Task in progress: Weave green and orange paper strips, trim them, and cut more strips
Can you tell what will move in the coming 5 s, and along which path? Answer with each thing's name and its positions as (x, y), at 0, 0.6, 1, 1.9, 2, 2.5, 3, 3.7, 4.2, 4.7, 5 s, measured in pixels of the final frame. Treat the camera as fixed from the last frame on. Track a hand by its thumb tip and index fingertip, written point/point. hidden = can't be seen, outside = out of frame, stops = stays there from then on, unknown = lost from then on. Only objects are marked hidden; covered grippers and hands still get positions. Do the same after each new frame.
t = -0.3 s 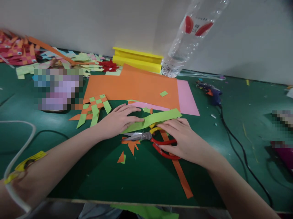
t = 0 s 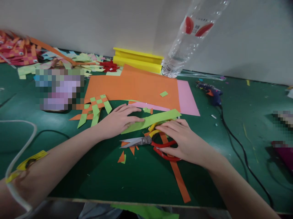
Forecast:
scissors with red and yellow handles: (151, 141) (179, 109) (183, 108) stops
light green paper strip: (152, 120) (145, 112) (144, 113) (142, 113) (139, 113) (141, 113) (141, 114) (142, 113) (144, 91) (139, 113) (131, 110)
light green paper strip: hidden (151, 119) (151, 119) (142, 121) (138, 122) (141, 120) (141, 121) (143, 124) stops
long narrow orange paper strip: (175, 167) (175, 160) stops
left hand: (132, 120)/(142, 123) (130, 116)/(137, 115) (134, 121)/(135, 117) (133, 121)/(133, 114) (132, 120)/(132, 115) (131, 117)/(133, 114) (134, 121)/(133, 113) (129, 111)/(131, 112) (142, 147)/(153, 145) (143, 128)/(139, 125) (137, 118)/(127, 130)
right hand: (160, 146)/(154, 131) (184, 118)/(186, 106) (185, 115)/(190, 106) (153, 128)/(144, 122) (149, 125)/(142, 118) (149, 118)/(144, 110) (148, 118)/(143, 110) (157, 111)/(152, 111) (160, 111)/(157, 108) (150, 119)/(147, 118) (147, 123)/(145, 123)

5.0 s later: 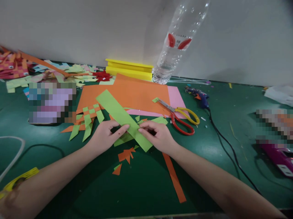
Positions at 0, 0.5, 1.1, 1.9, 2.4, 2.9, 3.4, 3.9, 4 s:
light green paper strip: (124, 119) (135, 116) (134, 115) (123, 135) (109, 125) (104, 117) (104, 116) (106, 122) (105, 123)
left hand: (129, 126)/(121, 138) (127, 124)/(127, 131) (122, 123)/(123, 121) (134, 139)/(139, 127) (131, 131)/(128, 121) (121, 118)/(118, 117) (119, 117)/(117, 115) (131, 132)/(130, 117) (131, 131)/(129, 118)
right hand: (140, 131)/(138, 131) (146, 119)/(144, 121) (145, 121)/(143, 121) (139, 129)/(136, 132) (140, 128)/(138, 121) (140, 131)/(142, 118) (141, 130)/(141, 127) (141, 129)/(140, 129) (141, 130)/(139, 130)

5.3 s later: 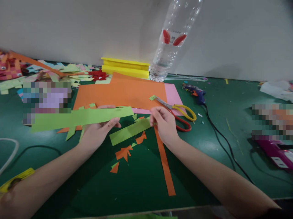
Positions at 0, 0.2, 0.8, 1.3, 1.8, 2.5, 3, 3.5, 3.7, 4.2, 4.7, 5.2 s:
light green paper strip: (85, 117) (86, 120) (82, 129) (81, 116) (81, 121) (81, 113) (81, 114) (81, 114) (81, 114) (81, 114) (81, 115) (76, 124)
left hand: (119, 116)/(119, 129) (122, 120)/(120, 131) (128, 134)/(126, 126) (125, 128)/(124, 125) (128, 132)/(128, 127) (129, 128)/(127, 129) (129, 128)/(128, 129) (129, 128)/(127, 129) (129, 128)/(127, 129) (128, 128)/(127, 129) (128, 129)/(126, 134) (130, 132)/(126, 134)
right hand: (152, 109)/(152, 113) (143, 120)/(148, 104) (132, 139)/(131, 122) (132, 135)/(132, 130) (135, 132)/(133, 132) (134, 132)/(132, 133) (134, 132)/(132, 132) (134, 132)/(132, 134) (134, 132)/(133, 134) (134, 132)/(134, 135) (134, 132)/(134, 135) (134, 134)/(134, 135)

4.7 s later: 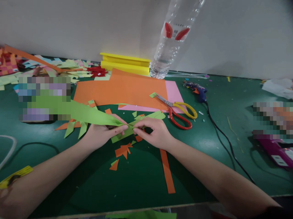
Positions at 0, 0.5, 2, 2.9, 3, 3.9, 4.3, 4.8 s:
light green paper strip: (79, 112) (74, 121) (87, 108) (79, 117) (79, 117) (101, 110) (106, 114) (117, 113)
left hand: (128, 126)/(125, 131) (129, 130)/(126, 132) (127, 125)/(123, 129) (130, 130)/(127, 129) (129, 129)/(126, 128) (122, 119)/(120, 119) (119, 116)/(116, 114) (115, 112)/(110, 112)
right hand: (134, 130)/(134, 133) (134, 132)/(134, 132) (134, 132)/(135, 135) (132, 135)/(132, 136) (132, 134)/(131, 136) (135, 130)/(139, 134) (136, 125)/(142, 128) (145, 116)/(150, 121)

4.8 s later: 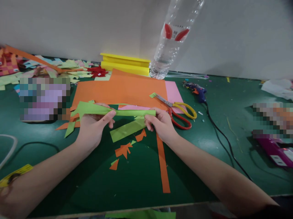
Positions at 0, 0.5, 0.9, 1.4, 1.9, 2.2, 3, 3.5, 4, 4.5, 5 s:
light green paper strip: (117, 113) (131, 111) (139, 116) (160, 121) (162, 111) (165, 112) (167, 116) (167, 115) (167, 115) (173, 121) (174, 124)
left hand: (116, 112)/(110, 111) (114, 111)/(108, 111) (118, 118)/(112, 119) (130, 134)/(126, 133) (130, 129)/(129, 124) (129, 128)/(128, 128) (130, 130)/(129, 131) (129, 129)/(128, 135) (131, 132)/(128, 130) (131, 134)/(129, 136) (132, 135)/(129, 139)
right hand: (145, 116)/(149, 121) (160, 104)/(167, 119) (145, 118)/(145, 112) (133, 136)/(132, 133) (137, 125)/(137, 126) (137, 126)/(137, 125) (135, 128)/(138, 131) (135, 128)/(137, 128) (137, 126)/(138, 129) (135, 133)/(137, 131) (134, 136)/(135, 136)

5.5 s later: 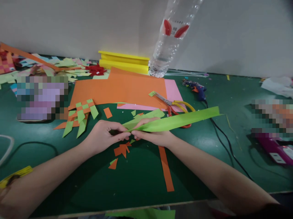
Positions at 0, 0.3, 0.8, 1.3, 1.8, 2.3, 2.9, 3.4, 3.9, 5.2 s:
light green paper strip: (172, 122) (172, 122) (172, 122) (172, 121) (171, 123) (166, 116) (157, 109) (156, 109) stops
left hand: (130, 135)/(128, 139) (130, 134)/(128, 138) (130, 135)/(128, 139) (130, 135)/(128, 140) (130, 137)/(127, 140) (132, 136)/(126, 143) (131, 135)/(122, 144) (131, 136)/(116, 144) (132, 137)/(115, 145) (131, 137)/(116, 141)
right hand: (132, 134)/(135, 135) (132, 134)/(135, 135) (132, 134)/(135, 135) (132, 134)/(136, 135) (132, 136)/(134, 136) (131, 134)/(133, 136) (134, 128)/(137, 131) (134, 129)/(139, 132) (134, 127)/(138, 129) (132, 130)/(138, 135)

